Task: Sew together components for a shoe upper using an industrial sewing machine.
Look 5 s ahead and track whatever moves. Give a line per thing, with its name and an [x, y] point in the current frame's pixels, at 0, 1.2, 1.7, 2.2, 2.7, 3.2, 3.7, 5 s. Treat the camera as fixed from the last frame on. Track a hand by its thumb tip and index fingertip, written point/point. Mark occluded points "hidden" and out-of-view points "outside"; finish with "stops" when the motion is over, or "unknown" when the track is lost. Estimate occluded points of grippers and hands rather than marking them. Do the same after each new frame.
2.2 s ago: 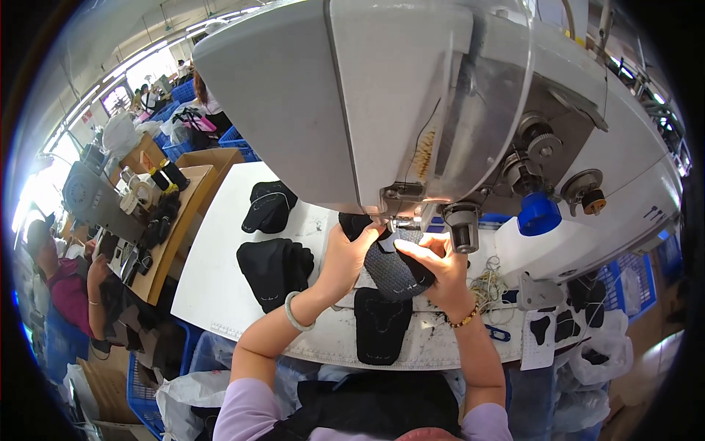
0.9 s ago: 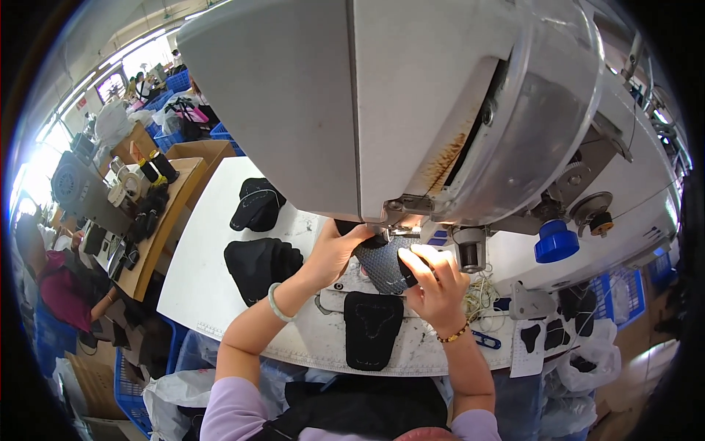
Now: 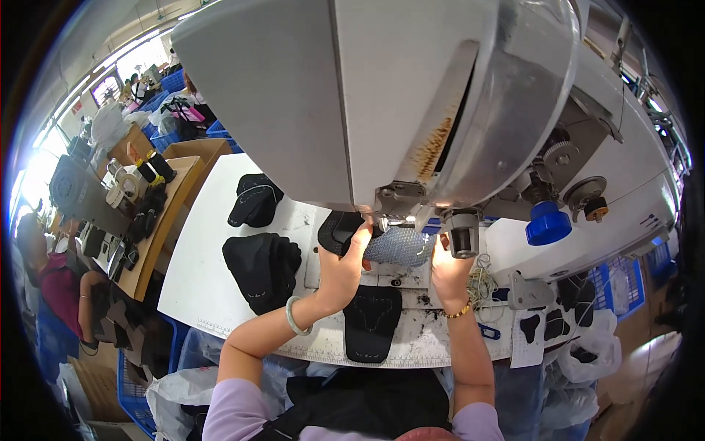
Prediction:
left hand: [365, 225]/[374, 225] [361, 231]/[364, 226] [367, 236]/[372, 235] [373, 269]/[383, 266] [376, 273]/[383, 261] [372, 260]/[382, 248] [355, 247]/[369, 235] [352, 248]/[368, 236]
right hand: [433, 234]/[435, 229] [430, 243]/[438, 229] [403, 267]/[406, 257] [404, 265]/[394, 262] [409, 270]/[405, 267] [410, 263]/[403, 256] [394, 261]/[388, 250] [394, 258]/[394, 247]

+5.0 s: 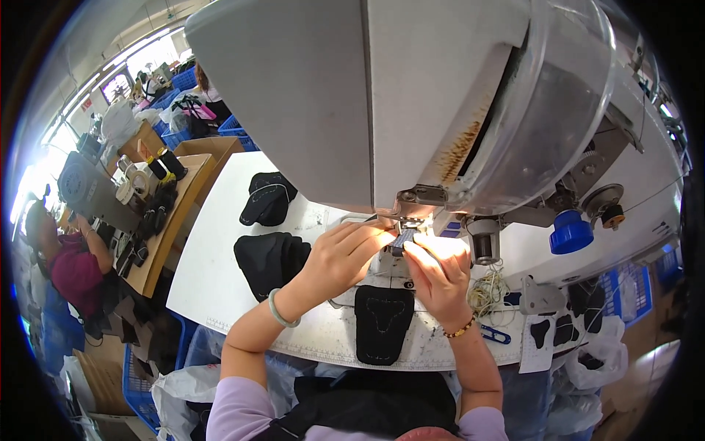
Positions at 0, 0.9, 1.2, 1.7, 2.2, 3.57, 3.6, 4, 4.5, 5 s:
black mesh shoe tongue with patch: [403, 237] [394, 263] [402, 265] [397, 250] [396, 243] [374, 255] [375, 254] [382, 255] [404, 263] [400, 261]
left hand: [367, 249]/[384, 237] [362, 269]/[391, 246] [376, 271]/[396, 244] [374, 253]/[390, 234] [375, 239]/[384, 225] [374, 229]/[384, 225] [375, 229]/[385, 225] [375, 235]/[383, 234] [396, 255]/[401, 253] [398, 247]/[398, 240]
right hand: [409, 260]/[409, 249] [402, 278]/[402, 269] [422, 274]/[416, 272] [414, 269]/[411, 262] [412, 264]/[409, 253] [395, 272]/[384, 257] [395, 271]/[383, 258] [411, 272]/[399, 263] [432, 269]/[432, 256] [428, 270]/[429, 254]

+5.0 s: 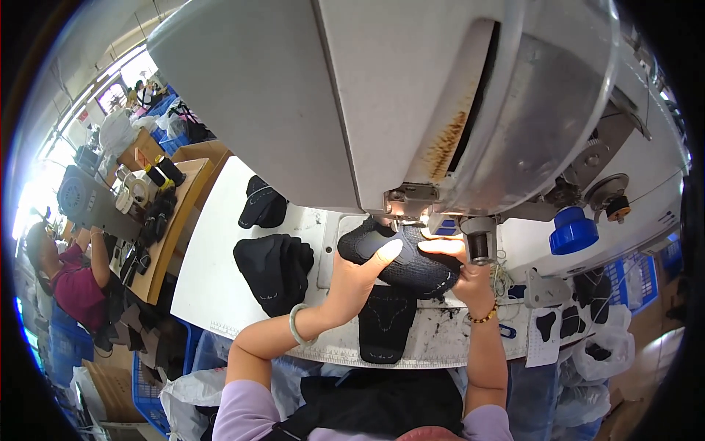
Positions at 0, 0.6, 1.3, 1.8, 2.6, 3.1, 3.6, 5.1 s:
black mesh shoe tongue with patch: [400, 258] [390, 251] [389, 246] [263, 271] stops
black mesh shoe tongue: [386, 325] [386, 325] [386, 325] [386, 325] [383, 325] [385, 290] [390, 288] [390, 255]
small black T-shaped patch: [458, 257] [458, 257] [458, 257] [457, 255] [391, 323] [391, 285] [397, 281] [384, 240]
left hand: [395, 244]/[395, 237] [378, 228]/[386, 224] [365, 211]/[372, 209] [241, 255]/[223, 244] [383, 304]/[372, 295] [394, 275]/[397, 262] [398, 272]/[400, 268] [378, 218]/[386, 216]
right hand: [429, 266]/[429, 250] [433, 258]/[413, 248] [481, 216]/[484, 206] [461, 254]/[473, 242] [393, 325]/[399, 316] [405, 276]/[424, 261] [409, 272]/[429, 256] [403, 269]/[400, 240]

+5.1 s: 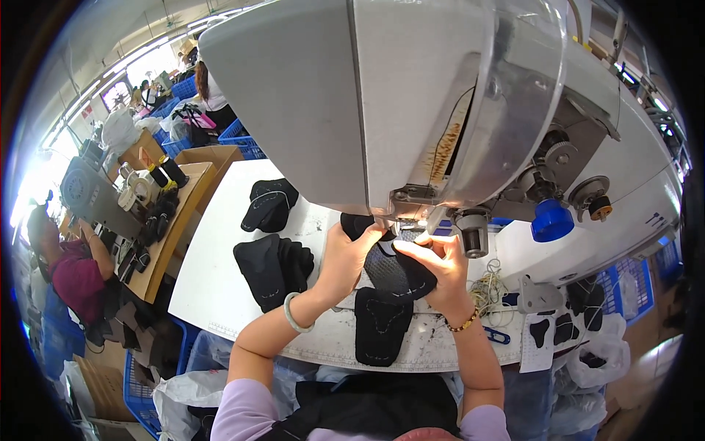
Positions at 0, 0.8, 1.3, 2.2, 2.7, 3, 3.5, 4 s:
small black T-shaped patch: [386, 241] [386, 240] [383, 236] [385, 236] [377, 235] [370, 237] [375, 247] [388, 254]
left hand: [379, 224]/[386, 222] [381, 231]/[388, 225] [382, 223]/[389, 214] [379, 229]/[386, 229] [381, 232]/[386, 231] [366, 241]/[378, 243] [379, 227]/[382, 218] [382, 244]/[384, 235]
right hand: [401, 274]/[400, 245] [400, 273]/[398, 246] [423, 276]/[406, 254] [441, 262]/[429, 245] [443, 257]/[446, 234] [442, 243]/[443, 233] [454, 237]/[459, 228] [431, 260]/[440, 248]

